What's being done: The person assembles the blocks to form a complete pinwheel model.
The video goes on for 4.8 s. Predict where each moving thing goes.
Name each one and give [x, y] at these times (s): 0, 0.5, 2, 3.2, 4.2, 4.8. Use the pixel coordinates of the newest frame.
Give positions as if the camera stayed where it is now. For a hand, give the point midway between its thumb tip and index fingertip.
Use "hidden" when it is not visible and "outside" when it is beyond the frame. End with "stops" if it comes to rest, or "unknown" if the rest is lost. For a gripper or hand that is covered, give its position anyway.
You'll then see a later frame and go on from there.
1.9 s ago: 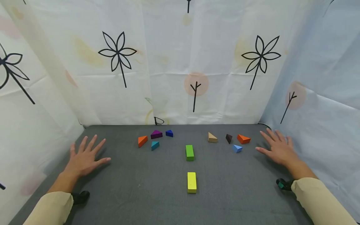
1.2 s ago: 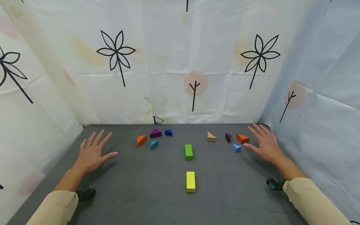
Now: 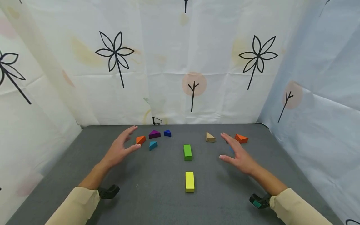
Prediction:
yellow rectangular block: [190, 182] [190, 182] [190, 182] [190, 182] [191, 172] [190, 168]
left hand: [137, 137] [153, 136] [184, 152] [185, 152] [183, 153] [183, 155]
right hand: [220, 146] [212, 153] [191, 174] [189, 182] [191, 173] [190, 169]

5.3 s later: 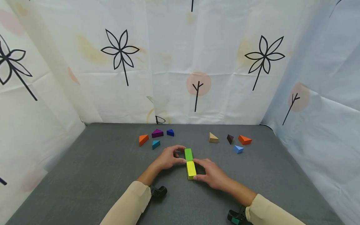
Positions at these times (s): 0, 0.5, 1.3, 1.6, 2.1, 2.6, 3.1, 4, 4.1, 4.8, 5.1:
left hand: [185, 155] [185, 155] [185, 155] [186, 155] [191, 163] stops
right hand: [192, 170] [191, 171] [190, 171] [190, 171] [191, 171] [191, 171] [196, 164] [214, 139] [216, 139] [226, 140] [228, 141]

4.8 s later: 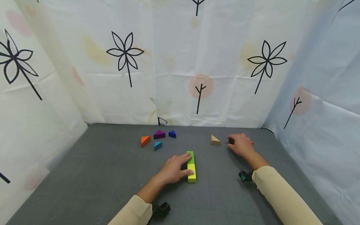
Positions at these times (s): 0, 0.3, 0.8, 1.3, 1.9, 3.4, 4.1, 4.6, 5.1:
dark brown triangular block: [231, 141] [232, 142] [229, 143] [226, 138] [215, 132] [198, 141] [193, 145] [190, 148] [189, 149]
right hand: [228, 142] [229, 143] [230, 142] [226, 139] [216, 134] [196, 143] [191, 148] [190, 149] [189, 150]

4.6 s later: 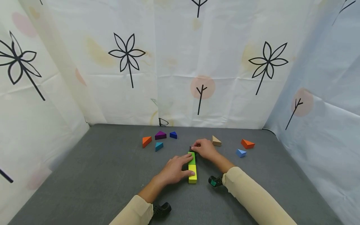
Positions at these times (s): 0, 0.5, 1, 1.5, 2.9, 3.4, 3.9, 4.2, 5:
tan wooden triangular block: [217, 141] [217, 141] [217, 141] [217, 141] [217, 141] [215, 139] [214, 139] [213, 139] [205, 140]
right hand: [191, 149] [190, 150] [190, 151] [193, 148] [211, 139] [211, 139] [211, 139] [210, 139] [203, 140]

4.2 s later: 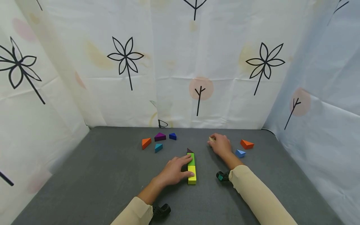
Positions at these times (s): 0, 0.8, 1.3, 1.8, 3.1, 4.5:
tan wooden triangular block: [212, 139] [204, 141] [200, 144] [197, 146] [193, 149] [193, 150]
right hand: [209, 140] [202, 141] [198, 144] [194, 146] [191, 148] [194, 145]

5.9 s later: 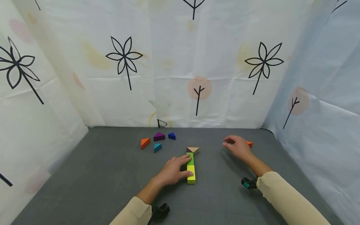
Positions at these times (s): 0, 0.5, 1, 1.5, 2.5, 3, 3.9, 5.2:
light blue triangular block: [241, 152] [241, 152] [241, 152] [239, 150] [223, 143] [213, 139] [197, 138] [191, 143]
right hand: [224, 143] [231, 147] [234, 152] [235, 152] [219, 143] [208, 140] [192, 141] [193, 141]

